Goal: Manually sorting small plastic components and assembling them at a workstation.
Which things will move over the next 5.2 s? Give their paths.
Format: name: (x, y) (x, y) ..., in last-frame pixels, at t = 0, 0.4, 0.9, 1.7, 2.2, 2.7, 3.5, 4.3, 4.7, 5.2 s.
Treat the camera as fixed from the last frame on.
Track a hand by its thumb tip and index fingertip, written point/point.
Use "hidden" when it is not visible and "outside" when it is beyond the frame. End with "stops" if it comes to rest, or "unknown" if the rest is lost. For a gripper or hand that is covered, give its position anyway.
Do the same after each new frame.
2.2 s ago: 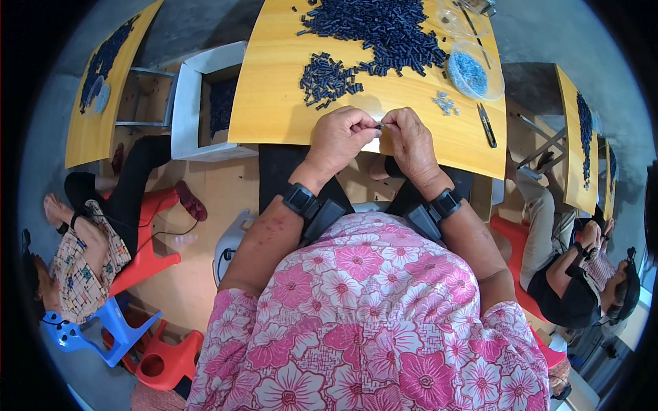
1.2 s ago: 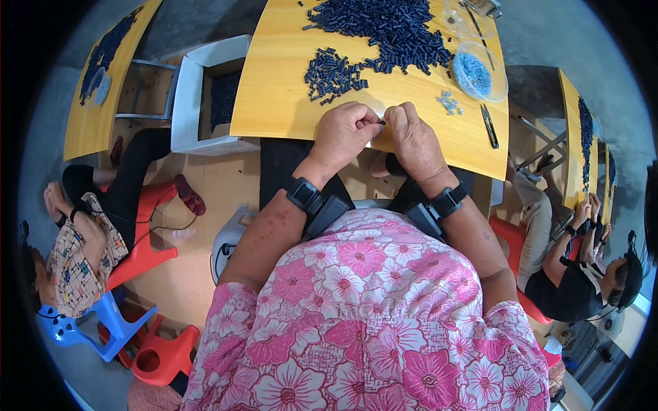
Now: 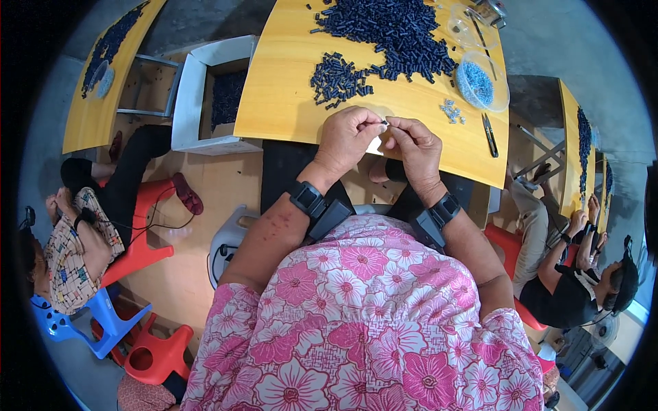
small dark blue plastic tube: hidden (369, 90) (369, 90) (373, 93) (386, 99) (385, 124) stops
right hand: (392, 131)/(387, 122) (392, 134)/(385, 129) (388, 105)/(388, 97) (381, 99)/(376, 92) (392, 109)/(387, 103) (393, 132)/(391, 124) (400, 125)/(394, 119) (398, 121)/(395, 116) (397, 122)/(394, 116) (388, 126)/(387, 121)

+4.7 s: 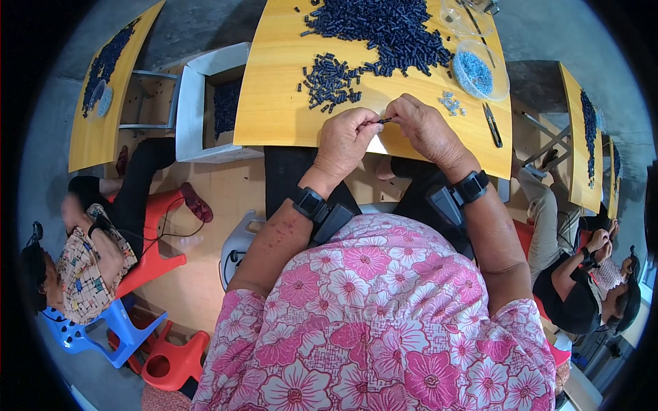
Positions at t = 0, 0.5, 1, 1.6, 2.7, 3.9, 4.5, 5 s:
right hand: (396, 118)/(392, 113) (387, 123)/(386, 119) (387, 120)/(382, 114) (386, 118)/(380, 114) (383, 113)/(372, 107) (383, 107)/(373, 124) (384, 114)/(374, 128) (380, 126)/(374, 116)

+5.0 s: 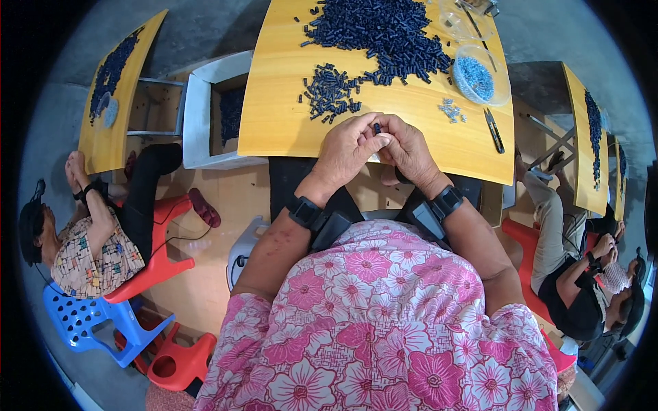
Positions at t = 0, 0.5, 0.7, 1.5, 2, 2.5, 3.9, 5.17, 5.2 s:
small dark blue plastic tube: hidden hidden hidden hidden hidden hidden (362, 100) (384, 131) (385, 131)
left hand: (383, 139)/(379, 121) (387, 142)/(381, 128) (386, 141)/(380, 127) (368, 142)/(376, 123) (373, 145)/(381, 128) (377, 148)/(383, 129) (376, 146)/(378, 145) (378, 136)/(376, 130) (378, 136)/(375, 131)
right hand: (380, 134)/(374, 125) (380, 137)/(374, 128) (380, 135)/(374, 127) (527, 182)/(530, 172) (517, 187)/(519, 181) (403, 120)/(397, 104) (372, 101)/(368, 98) (391, 133)/(387, 126) (391, 133)/(386, 127)

